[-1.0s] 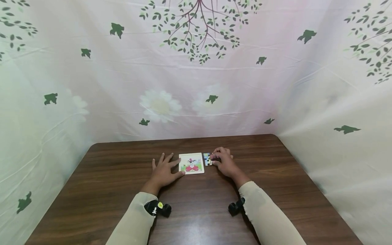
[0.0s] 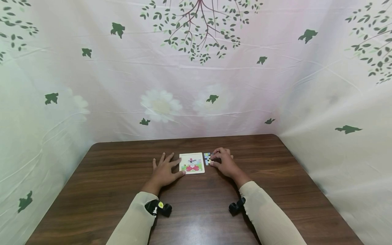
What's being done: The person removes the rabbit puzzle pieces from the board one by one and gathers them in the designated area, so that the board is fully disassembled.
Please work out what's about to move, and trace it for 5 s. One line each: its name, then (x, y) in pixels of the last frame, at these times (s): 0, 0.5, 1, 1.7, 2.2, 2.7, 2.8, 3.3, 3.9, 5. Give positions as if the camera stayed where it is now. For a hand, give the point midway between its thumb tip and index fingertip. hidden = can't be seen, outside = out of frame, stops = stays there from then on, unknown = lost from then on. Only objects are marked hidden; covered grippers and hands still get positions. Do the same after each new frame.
right hand: (213, 163) (213, 163) (213, 162) (204, 161) (197, 162) stops

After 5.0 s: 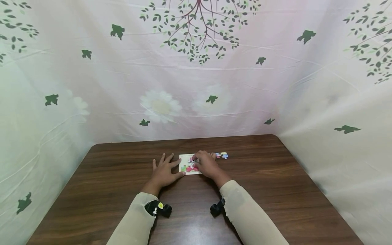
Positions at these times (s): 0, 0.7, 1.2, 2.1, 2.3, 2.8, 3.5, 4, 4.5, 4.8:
rabbit face puzzle piece: (192, 162) (193, 162) (197, 161) (209, 161) (210, 161) (215, 161) stops
right hand: (194, 164) (195, 162) (198, 160) (213, 159) (215, 160) (221, 161) stops

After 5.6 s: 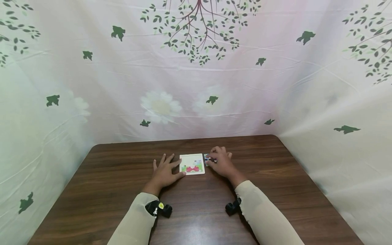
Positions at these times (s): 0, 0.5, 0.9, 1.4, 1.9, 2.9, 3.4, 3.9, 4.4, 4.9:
pale blue and white puzzle piece: (198, 163) (198, 163) (199, 163) (199, 162) (198, 162) (209, 160) (216, 159) (223, 160) stops
right hand: (208, 162) (201, 163) (201, 164) (202, 164) (201, 164) (213, 161) (221, 160) (228, 161) (230, 161) (231, 163)

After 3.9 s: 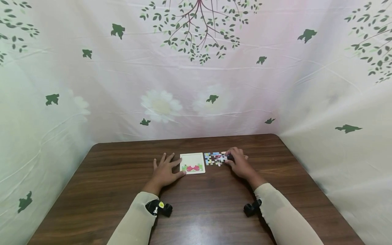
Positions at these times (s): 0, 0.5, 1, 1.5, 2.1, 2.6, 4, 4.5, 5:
right hand: (228, 160) (231, 160) (231, 162) (232, 162) (231, 162) (230, 160) (212, 158) (201, 159) (193, 163)

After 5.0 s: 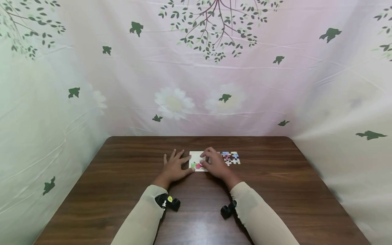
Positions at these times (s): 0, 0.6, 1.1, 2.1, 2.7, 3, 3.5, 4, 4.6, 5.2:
green corner puzzle piece: (194, 165) (194, 165) (194, 165) (194, 165) (194, 164) (194, 164) (194, 165) (194, 163) (200, 162) (208, 160)
right hand: (203, 161) (199, 167) (199, 168) (199, 168) (198, 167) (198, 167) (198, 167) (197, 165) (203, 163) (213, 163)

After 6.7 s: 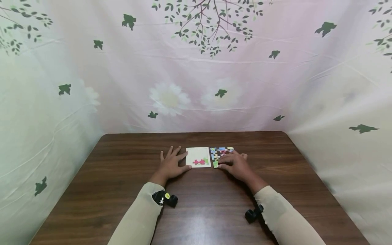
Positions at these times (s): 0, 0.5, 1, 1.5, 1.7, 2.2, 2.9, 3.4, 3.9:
right hand: (221, 166) (222, 168) (221, 168) (220, 166) (217, 165) (211, 162) (203, 162) stops

